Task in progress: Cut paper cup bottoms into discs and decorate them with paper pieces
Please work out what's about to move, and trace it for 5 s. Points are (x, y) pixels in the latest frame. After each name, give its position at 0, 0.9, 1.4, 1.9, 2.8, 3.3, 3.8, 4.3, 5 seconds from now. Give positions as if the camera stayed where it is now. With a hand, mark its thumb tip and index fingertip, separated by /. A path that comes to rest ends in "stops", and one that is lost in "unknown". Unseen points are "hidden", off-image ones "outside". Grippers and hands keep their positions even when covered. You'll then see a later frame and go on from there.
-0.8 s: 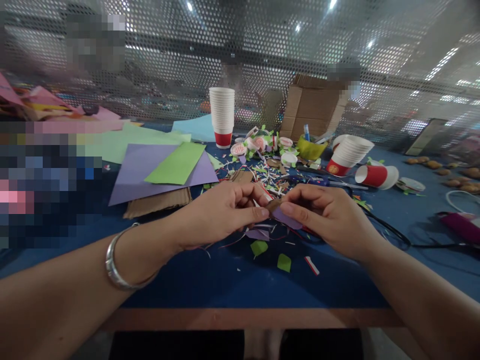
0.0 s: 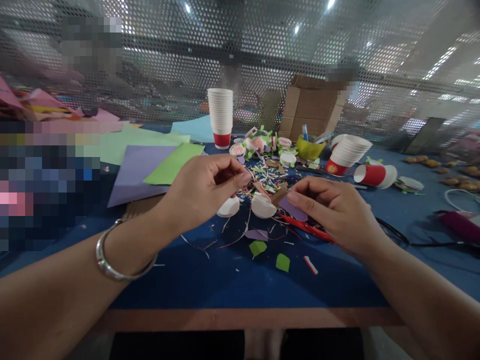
brown cardboard piece with purple paper petal: (286, 200) (269, 190) (272, 192) (269, 180) (256, 179) (242, 169) (241, 168) (244, 167) (235, 162)
blue hot glue gun: (319, 184) (319, 184) (319, 184) hidden hidden (322, 181) (334, 168) (352, 147) (322, 164)
left hand: (254, 178)/(248, 181) (273, 192)/(256, 192) (274, 192)/(257, 193) (261, 187)/(263, 196) (263, 187)/(252, 194) (252, 173)/(249, 177) (251, 172)/(248, 174) (255, 173)/(248, 173) (246, 166)/(241, 165)
right hand: (286, 195)/(288, 205) (276, 209)/(282, 207) (277, 212)/(279, 221) (285, 195)/(287, 210) (299, 185)/(304, 193) (315, 190)/(326, 193) unknown

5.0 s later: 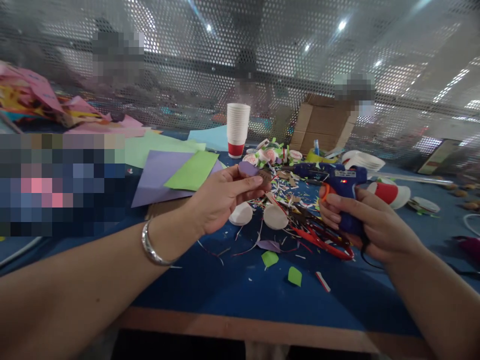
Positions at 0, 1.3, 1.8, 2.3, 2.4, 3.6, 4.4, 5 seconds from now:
blue hot glue gun: (339, 181) hidden (334, 191) (334, 191) (334, 191) (334, 184) (346, 190) (340, 201)
left hand: (266, 178)/(262, 177) (264, 180)/(260, 181) (264, 181)/(261, 181) (264, 179)/(260, 180) (264, 179)/(259, 180) (263, 177)/(261, 180) (266, 180)/(263, 184) (267, 182)/(263, 187)

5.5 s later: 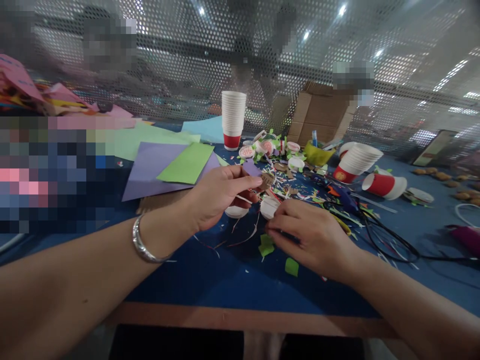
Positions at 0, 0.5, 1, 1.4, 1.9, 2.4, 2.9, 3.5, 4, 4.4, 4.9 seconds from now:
brown cardboard piece with purple paper petal: (259, 174) (265, 187) (270, 197) (272, 194) (272, 186) (275, 188) (275, 190) (278, 192) (277, 193) (276, 212) (274, 209)
purple paper petal: (273, 227) (284, 214) (278, 221) (278, 220) (284, 210) (283, 212) (282, 209) (286, 215) (290, 213) (293, 212) (297, 210)
left hand: (266, 180)/(261, 185) (270, 192)/(266, 197) (277, 203)/(270, 208) (276, 201)/(270, 206) (276, 194)/(274, 196) (280, 196)/(275, 199) (292, 207)/(274, 200) (293, 209)/(279, 204) (288, 211)/(280, 206) (284, 216)/(281, 208) (281, 223)/(285, 178)
right hand: (273, 230)/(268, 234) (296, 221)/(286, 220) (293, 228)/(281, 227) (291, 226)/(280, 226) (289, 213)/(292, 198) (286, 214)/(286, 207) (285, 217)/(286, 211) (284, 211)/(287, 208) (289, 210)/(290, 211) (289, 220)/(289, 211) (288, 222)/(287, 204)

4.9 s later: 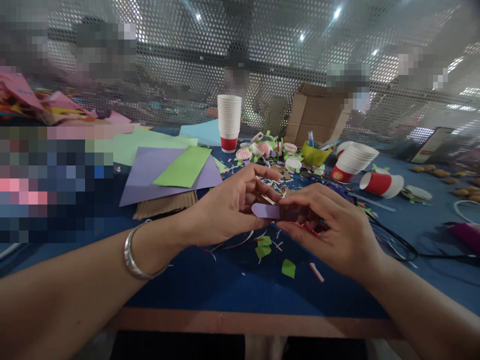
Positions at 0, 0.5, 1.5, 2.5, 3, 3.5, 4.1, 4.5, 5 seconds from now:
brown cardboard piece with purple paper petal: (269, 211) (274, 205) (237, 213) (234, 208) (256, 212) (258, 208) (262, 207) stops
purple paper petal: (290, 212) (275, 206) (253, 196) (265, 205) (272, 210) (272, 214) (273, 215) (275, 219) (277, 226)
white paper cup bottom disc: hidden hidden hidden (230, 210) (257, 216) (258, 213) (260, 212) (264, 213) (267, 216)
left hand: (275, 225)/(279, 180) (275, 220)/(279, 178) (249, 203)/(251, 186) (229, 218)/(253, 203) (258, 230)/(279, 194) (267, 230)/(278, 186) (269, 227)/(278, 188) (264, 225)/(288, 189) (270, 237)/(290, 179)
right hand: (282, 224)/(280, 206) (283, 218)/(282, 211) (285, 214)/(278, 202) (285, 218)/(277, 210) (283, 217)/(278, 201) (282, 219)/(276, 207) (286, 216)/(276, 202) (286, 215)/(279, 200) (279, 213)/(282, 202)

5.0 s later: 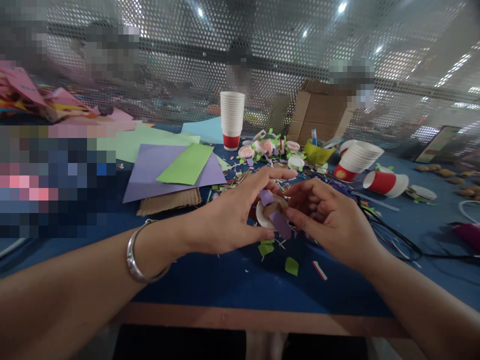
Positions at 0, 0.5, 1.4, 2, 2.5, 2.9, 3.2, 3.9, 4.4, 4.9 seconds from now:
brown cardboard piece with purple paper petal: (269, 203) (271, 200) (278, 227) (256, 243) (256, 242) (253, 243) (253, 247) (246, 260) (250, 253) (263, 236)
purple paper petal: (281, 224) (285, 224) (275, 193) (277, 210) (279, 226) (278, 228) (277, 233) (274, 246) (276, 242) (286, 230)
white paper cup bottom disc: (271, 213) (274, 209) (277, 213) (266, 240) (266, 240) (265, 241) (265, 244) (263, 257) (264, 252) (277, 233)
left hand: (274, 235)/(295, 176) (282, 227)/(284, 159) (282, 202)/(271, 168) (292, 221)/(276, 196) (287, 218)/(271, 202) (287, 223)/(269, 203) (286, 227)/(272, 206) (287, 239)/(286, 195) (290, 228)/(283, 195) (270, 280)/(299, 182)
right hand: (283, 211)/(286, 199) (282, 209)/(286, 201) (284, 206)/(283, 206) (277, 218)/(285, 221) (280, 214)/(288, 226) (279, 216)/(288, 228) (279, 221)/(290, 233) (274, 231)/(284, 240) (275, 231)/(279, 241) (286, 216)/(290, 227)

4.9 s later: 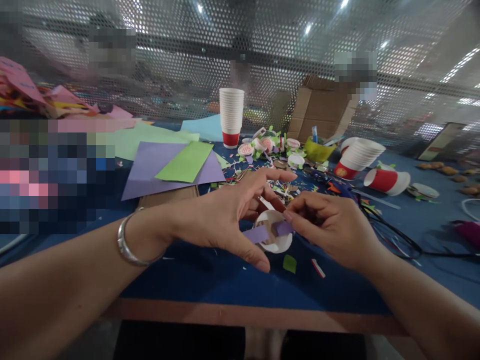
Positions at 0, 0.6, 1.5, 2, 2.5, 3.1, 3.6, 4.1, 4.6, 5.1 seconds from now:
brown cardboard piece with purple paper petal: (260, 234) (257, 219) (257, 216) (261, 213) (273, 181) (261, 171) (260, 185) (254, 195) hidden hidden
purple paper petal: (283, 228) (281, 218) (279, 216) (282, 210) (284, 204) (262, 195) (266, 195) (269, 194) (273, 194) hidden
white paper cup bottom disc: (274, 231) (272, 219) (270, 217) (274, 218) (278, 194) (264, 184) (255, 188) (253, 192) (253, 197) (259, 199)
dark-bladed snips: hidden hidden hidden hidden hidden (309, 211) (307, 204) (307, 204) (313, 202) (297, 203)
left hand: (266, 277)/(296, 179) (272, 243)/(294, 174) (272, 235)/(296, 179) (274, 241)/(293, 160) (277, 199)/(274, 179) (268, 183)/(259, 179) (266, 201)/(248, 191) (266, 209)/(250, 202) (267, 212)/(261, 199) (279, 220)/(268, 200)
right hand: (284, 214)/(288, 225) (285, 212)/(287, 219) (285, 214)/(292, 225) (285, 213)/(289, 221) (288, 204)/(293, 212) (306, 189)/(310, 198) (307, 206)/(311, 207) (308, 201)/(315, 204) (312, 190)/(315, 198) (298, 199)/(300, 203)

